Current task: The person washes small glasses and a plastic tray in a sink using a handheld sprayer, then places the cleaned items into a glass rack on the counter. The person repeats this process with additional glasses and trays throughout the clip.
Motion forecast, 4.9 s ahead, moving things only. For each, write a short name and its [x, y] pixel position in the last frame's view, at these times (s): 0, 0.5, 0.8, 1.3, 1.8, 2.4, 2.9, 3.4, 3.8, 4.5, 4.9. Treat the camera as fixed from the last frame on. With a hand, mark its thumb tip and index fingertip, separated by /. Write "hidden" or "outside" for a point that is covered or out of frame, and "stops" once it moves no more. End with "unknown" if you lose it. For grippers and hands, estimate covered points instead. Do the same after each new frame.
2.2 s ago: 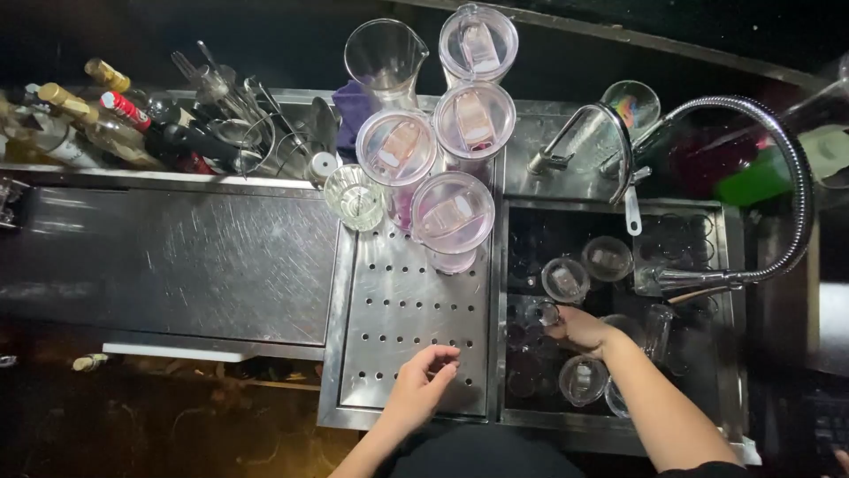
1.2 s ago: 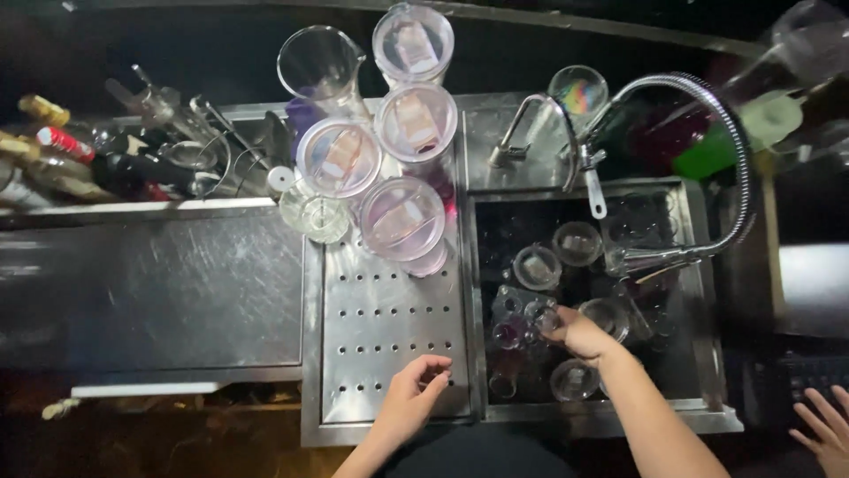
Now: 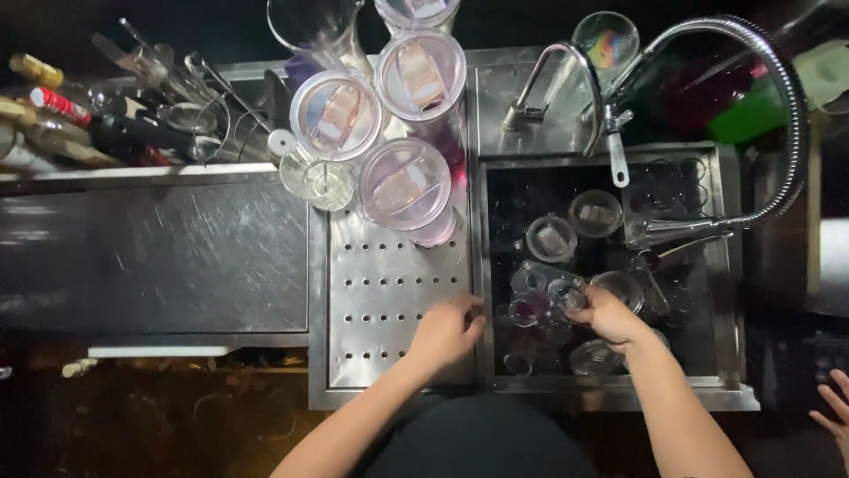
clear plastic tray of shot glasses with pink residue: [544, 299] [545, 296] [551, 295] [533, 318] [360, 321] [134, 276] [65, 226] [16, 218] stops
left hand: [481, 318]/[482, 306] [482, 320]/[483, 311] [477, 316]/[475, 307] [461, 346]/[472, 340] [330, 358]/[326, 350] [148, 328]/[145, 318] [104, 261]/[102, 260] [80, 251]/[69, 254] [235, 297]/[228, 284] [516, 333]/[523, 319] [520, 325]/[523, 315]
right hand: [563, 312]/[562, 297] [558, 296]/[557, 291] [568, 294]/[565, 285] [568, 308]/[565, 289] [412, 297]/[416, 284] [158, 259]/[164, 256] [91, 177]/[108, 183] [263, 308]/[265, 300] [369, 326]/[367, 309] [642, 321]/[665, 289] [656, 306]/[636, 264]

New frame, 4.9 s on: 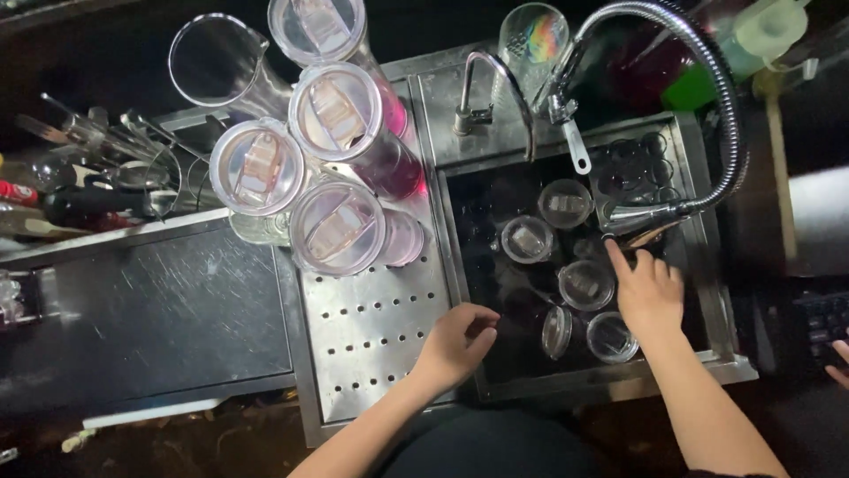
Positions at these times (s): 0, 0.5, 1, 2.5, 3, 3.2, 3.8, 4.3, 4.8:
shot glass with purple residue: [610, 247] [610, 247] [626, 262] [443, 318] [476, 194] [481, 193] hidden hidden hidden
clear shot glass: hidden hidden [571, 307] [436, 354] [447, 359] [442, 354] [452, 326] [504, 210] [486, 187]
left hand: [490, 329]/[495, 317] [479, 324]/[482, 313] [557, 305]/[559, 296] [440, 362]/[425, 337] [448, 363]/[437, 338] [441, 362]/[432, 336] [458, 340]/[442, 314] [468, 312]/[449, 271] [439, 338]/[434, 320]
right hand: [637, 281]/[611, 242] [625, 276]/[620, 254] [641, 274]/[631, 252] [486, 357]/[462, 321] [484, 206]/[491, 203] [476, 198]/[485, 196] [491, 250]/[476, 226] [524, 227]/[538, 203] [481, 196]/[495, 171]

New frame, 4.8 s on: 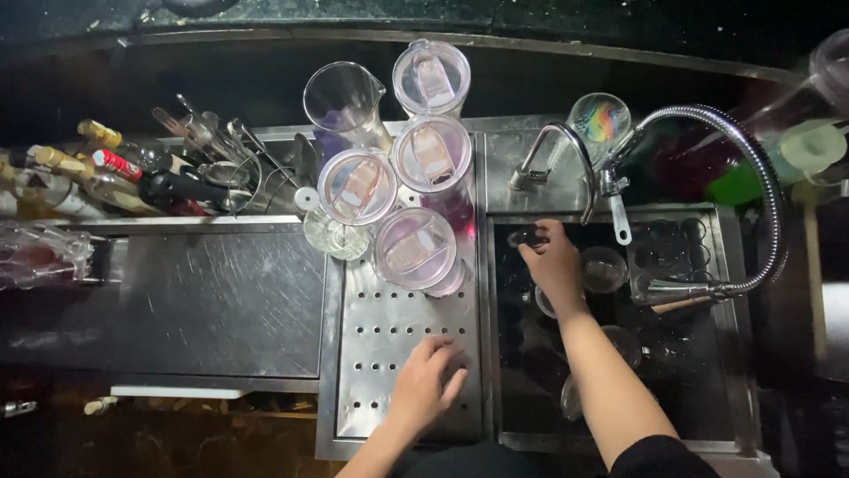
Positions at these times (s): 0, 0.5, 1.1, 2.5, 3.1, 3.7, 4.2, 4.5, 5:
clear plastic shot glass tray: [523, 276] [523, 276] [518, 271] [531, 348] [543, 366] [573, 373] [514, 382] [359, 359] [7, 358]
left hand: [461, 373]/[459, 354] [456, 373]/[453, 356] [458, 382]/[458, 362] [460, 389]/[460, 368] [469, 393]/[473, 374] [471, 394]/[471, 374] [434, 415]/[436, 396] [339, 407]/[345, 386] [130, 443]/[141, 426]
right hand: [521, 246]/[536, 226] [528, 322]/[527, 321] [510, 288]/[510, 297] [537, 379]/[535, 376] [559, 386]/[562, 394] [596, 411]/[604, 412] [561, 432]/[562, 411] [438, 368]/[443, 361] [127, 330]/[136, 327]

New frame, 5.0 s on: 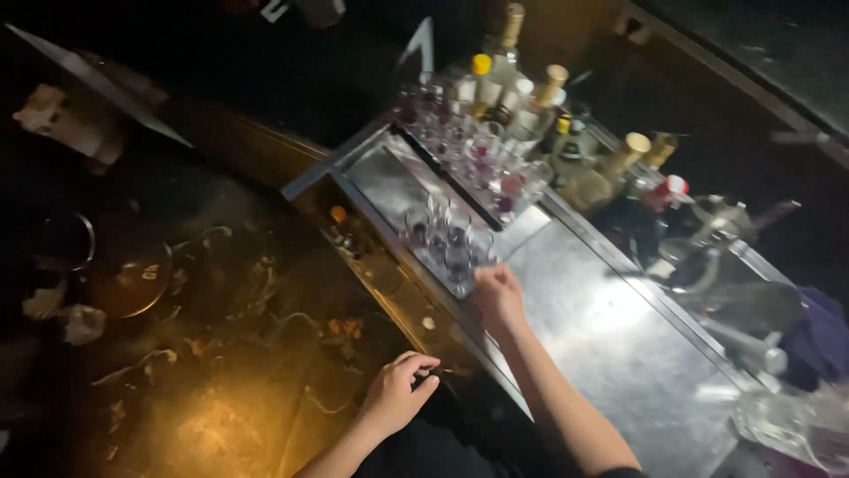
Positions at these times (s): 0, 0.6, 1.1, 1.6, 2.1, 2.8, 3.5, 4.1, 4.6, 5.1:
clear plastic shot glass tray: [448, 246] [401, 147] [400, 138] [403, 144] [401, 141] [364, 149] [368, 139] [375, 146] stops
left hand: [435, 377]/[440, 364] [401, 355]/[402, 344] [408, 352]/[414, 339] [391, 309]/[389, 294] [391, 309]/[389, 299] [365, 198]/[360, 192] [343, 176]/[348, 170] [359, 174]/[362, 175] [345, 187]/[349, 189] outside
right hand: [477, 273]/[487, 279] [426, 178]/[429, 180] [426, 183]/[422, 181] [429, 180]/[424, 182] [430, 177]/[424, 177] [380, 198]/[381, 203] [334, 169]/[329, 188] [381, 261]/[379, 258] [461, 328]/[459, 327] outside

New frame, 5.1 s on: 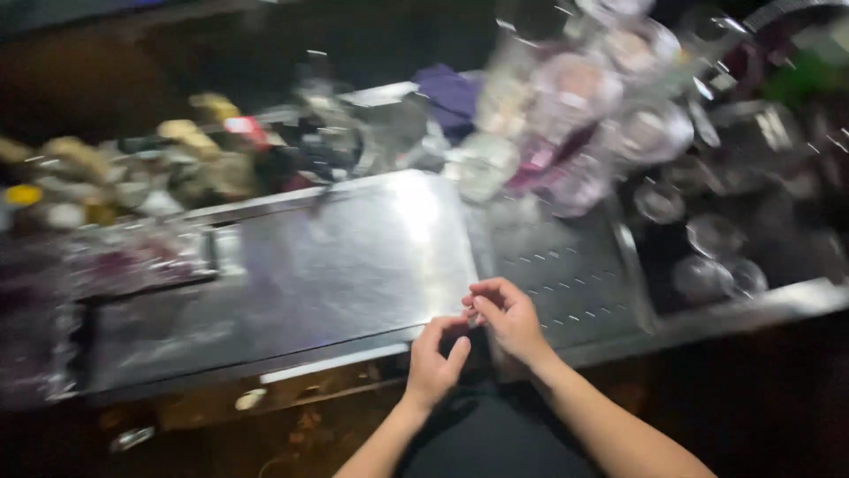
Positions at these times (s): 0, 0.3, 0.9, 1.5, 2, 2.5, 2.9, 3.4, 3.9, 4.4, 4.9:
clear plastic shot glass tray: hidden [763, 147] [722, 156] [763, 193] [720, 260] [418, 274] [220, 315] [135, 326] [121, 344] stops
left hand: [465, 340]/[465, 321] [591, 309]/[592, 297] [613, 270]/[616, 265] [613, 271]/[618, 269] [612, 289]/[614, 285] [453, 331]/[449, 325] [257, 350]/[260, 352] [134, 377]/[121, 396] [148, 387]/[133, 399] [572, 305]/[575, 293] [637, 281]/[638, 268]
right hand: [476, 299]/[473, 291] [660, 269]/[663, 262] [710, 202]/[703, 199] [757, 234]/[772, 229] [716, 314]/[732, 307] [457, 296]/[466, 290] [270, 332]/[274, 335] [281, 337]/[274, 331] [398, 309]/[393, 306] [622, 257]/[622, 247] [760, 248]/[768, 243]

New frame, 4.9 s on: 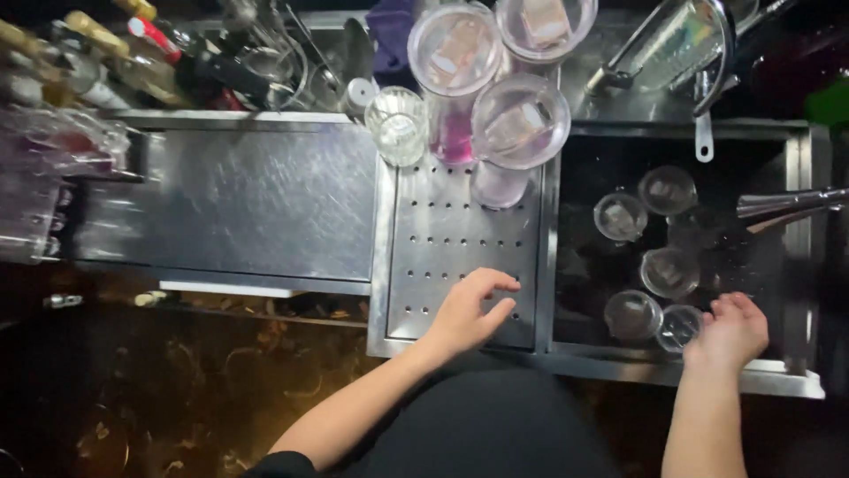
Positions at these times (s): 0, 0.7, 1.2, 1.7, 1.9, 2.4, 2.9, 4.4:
left hand: [508, 302]/[517, 288] [534, 310]/[543, 302] [534, 303]/[539, 293] [537, 305]/[543, 295] [534, 312]/[540, 302] [528, 313]/[533, 303] [526, 306]/[530, 295] [522, 303]/[527, 293]
right hand: [719, 304]/[728, 302] [727, 316]/[730, 309] [694, 303]/[680, 307] [669, 282]/[671, 255] [567, 287]/[570, 268] [569, 246]/[574, 258] [604, 235]/[631, 247] [572, 285]/[566, 275]

